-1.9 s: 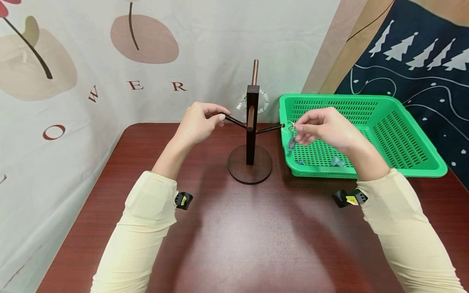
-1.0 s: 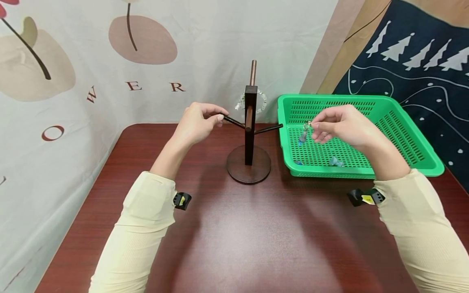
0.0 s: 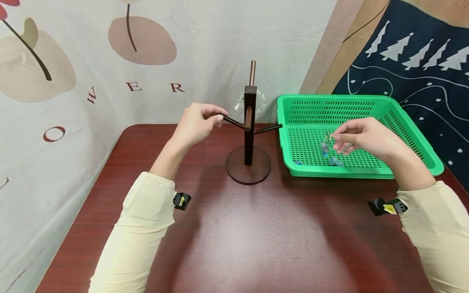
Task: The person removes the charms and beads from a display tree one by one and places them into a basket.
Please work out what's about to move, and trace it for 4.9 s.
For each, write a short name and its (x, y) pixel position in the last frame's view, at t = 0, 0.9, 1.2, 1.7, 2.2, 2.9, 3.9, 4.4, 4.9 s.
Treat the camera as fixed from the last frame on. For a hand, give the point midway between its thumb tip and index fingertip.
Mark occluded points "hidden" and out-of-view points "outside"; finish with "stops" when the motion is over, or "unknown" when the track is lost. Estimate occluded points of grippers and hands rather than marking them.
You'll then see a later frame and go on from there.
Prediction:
left hand: (218, 116) (218, 116) (218, 116) (218, 116) (218, 116) (220, 107) (244, 128) (237, 125) (222, 117)
right hand: (328, 138) (317, 137) (302, 137) (280, 133) (272, 128) (272, 128) (272, 129) (273, 131) (277, 133)

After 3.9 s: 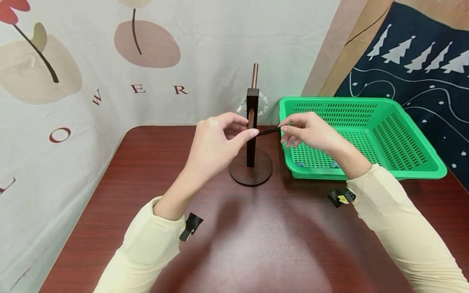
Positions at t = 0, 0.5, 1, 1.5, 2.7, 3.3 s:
white bead bracelet: (255, 104) (255, 104) (255, 104) (255, 104) (255, 104) (265, 111)
left hand: (246, 129) (240, 127) (225, 119) (214, 109) (212, 104) (213, 105)
right hand: (274, 131) (275, 133) (279, 135) (282, 137) (269, 128) (259, 125)

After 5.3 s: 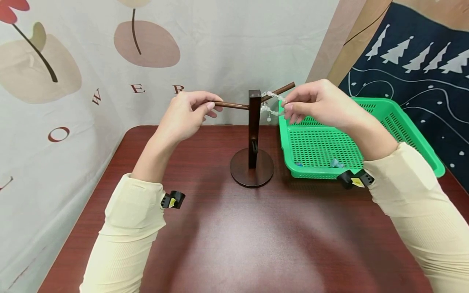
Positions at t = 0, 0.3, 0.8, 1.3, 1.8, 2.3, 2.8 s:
white bead bracelet: (272, 104) (276, 101) (288, 96) (303, 103) (322, 119) (333, 131) (337, 150)
right hand: (279, 109) (284, 104) (295, 98) (310, 95) (330, 110) (341, 125) (343, 143)

